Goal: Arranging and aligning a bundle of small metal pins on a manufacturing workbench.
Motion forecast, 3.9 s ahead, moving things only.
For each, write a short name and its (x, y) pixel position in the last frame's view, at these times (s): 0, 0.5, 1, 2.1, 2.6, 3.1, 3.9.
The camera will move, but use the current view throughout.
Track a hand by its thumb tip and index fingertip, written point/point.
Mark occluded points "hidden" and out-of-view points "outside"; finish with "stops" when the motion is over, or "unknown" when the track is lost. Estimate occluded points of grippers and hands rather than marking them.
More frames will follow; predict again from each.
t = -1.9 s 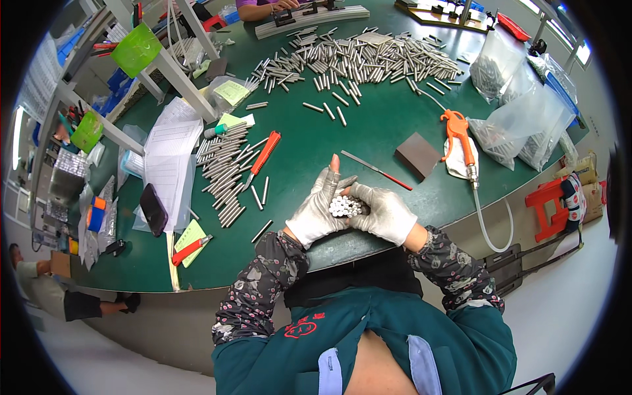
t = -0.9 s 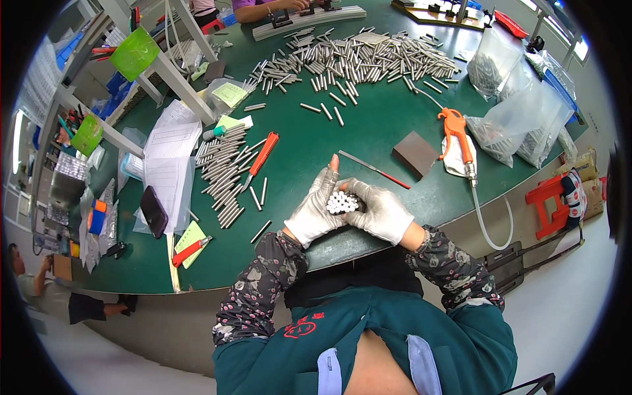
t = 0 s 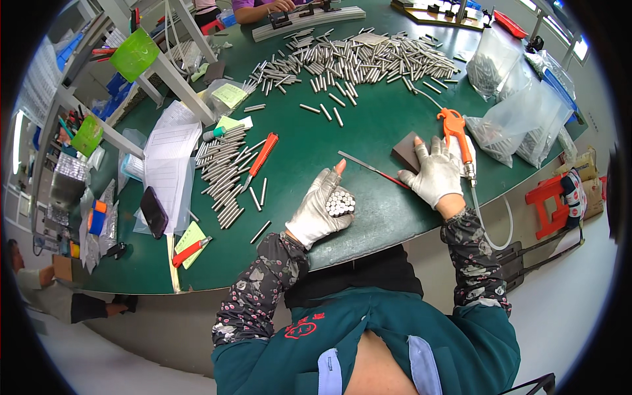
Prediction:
brown sanding block: (410, 151) (393, 166) (394, 162) (415, 158) (415, 158) (415, 158) (409, 155)
right hand: (411, 169)/(425, 137) (393, 188)/(394, 157) (392, 183)/(394, 153) (352, 202)/(348, 193) (355, 196)/(352, 185) (353, 200)/(354, 187) (405, 175)/(412, 144)

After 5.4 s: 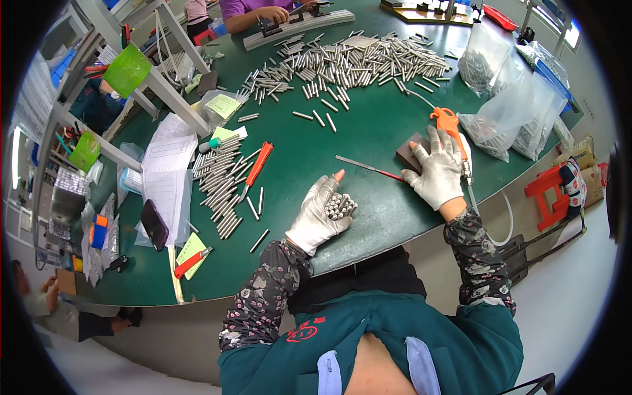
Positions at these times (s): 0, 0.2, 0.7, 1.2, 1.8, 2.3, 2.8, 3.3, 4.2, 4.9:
bundle of small metal pins: (340, 206) (335, 208) (329, 214) (331, 214) (328, 212) (328, 209) (329, 210) (330, 211) (329, 205) (330, 203)
left hand: (344, 223)/(338, 174) (349, 228)/(339, 176) (346, 236)/(326, 172) (349, 232)/(309, 170) (351, 237)/(314, 168) (350, 233)/(313, 166) (343, 225)/(315, 165) (344, 226)/(320, 167) (343, 216)/(335, 195) (346, 212)/(335, 195)
right hand: (411, 170)/(414, 143) (364, 213)/(360, 183) (338, 225)/(332, 200) (338, 225)/(335, 202) (334, 224)/(332, 200) (333, 220)/(334, 197) (334, 196)/(333, 191) (339, 179)/(335, 178) (346, 209)/(345, 203) (347, 205)/(348, 199)

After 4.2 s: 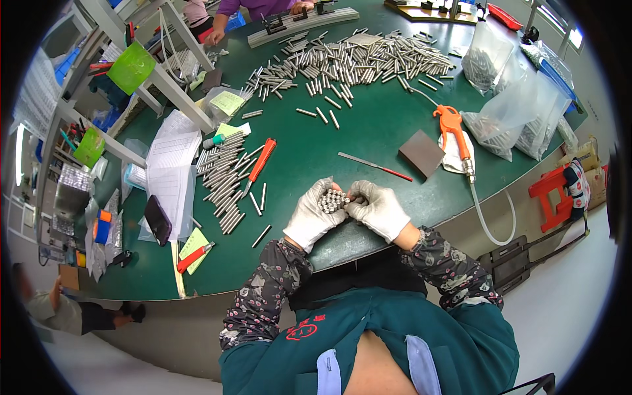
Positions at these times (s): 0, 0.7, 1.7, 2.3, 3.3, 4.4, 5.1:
thin metal file with red handle: (375, 166) (375, 166) (356, 195) (364, 199) (377, 191) (363, 191) (366, 187)
right hand: (349, 205)/(349, 199) (351, 201)/(352, 195) (360, 200)/(356, 195) (372, 200)/(370, 196) (381, 193)/(376, 188) (370, 188)/(381, 179) (374, 181)/(386, 172)

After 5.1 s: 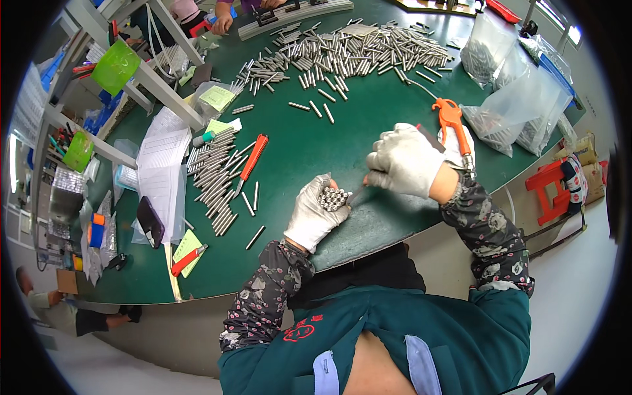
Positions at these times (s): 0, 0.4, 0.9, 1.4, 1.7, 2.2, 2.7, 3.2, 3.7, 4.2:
brown sanding block: (431, 138) (431, 138) (431, 138) (431, 138) (431, 138) (431, 138) (431, 138) (431, 138) (417, 140) (358, 182)
thin metal file with red handle: (363, 186) (360, 187) (374, 158) (369, 168) (374, 170) stops
left hand: (348, 212)/(336, 189) (349, 211)/(337, 191) (348, 211)/(336, 189) (349, 209)/(337, 191) (346, 212)/(334, 186) (342, 222)/(330, 171) (342, 220)/(322, 161) (340, 220)/(327, 164) stops
right hand: (371, 179)/(383, 169) (367, 180)/(378, 170) (376, 159)/(389, 152) (377, 164)/(381, 158) (349, 209)/(346, 196) (342, 210)/(341, 198) (344, 207)/(345, 200) (378, 176)/(381, 163) (407, 163)/(415, 131) (360, 212)/(357, 180)

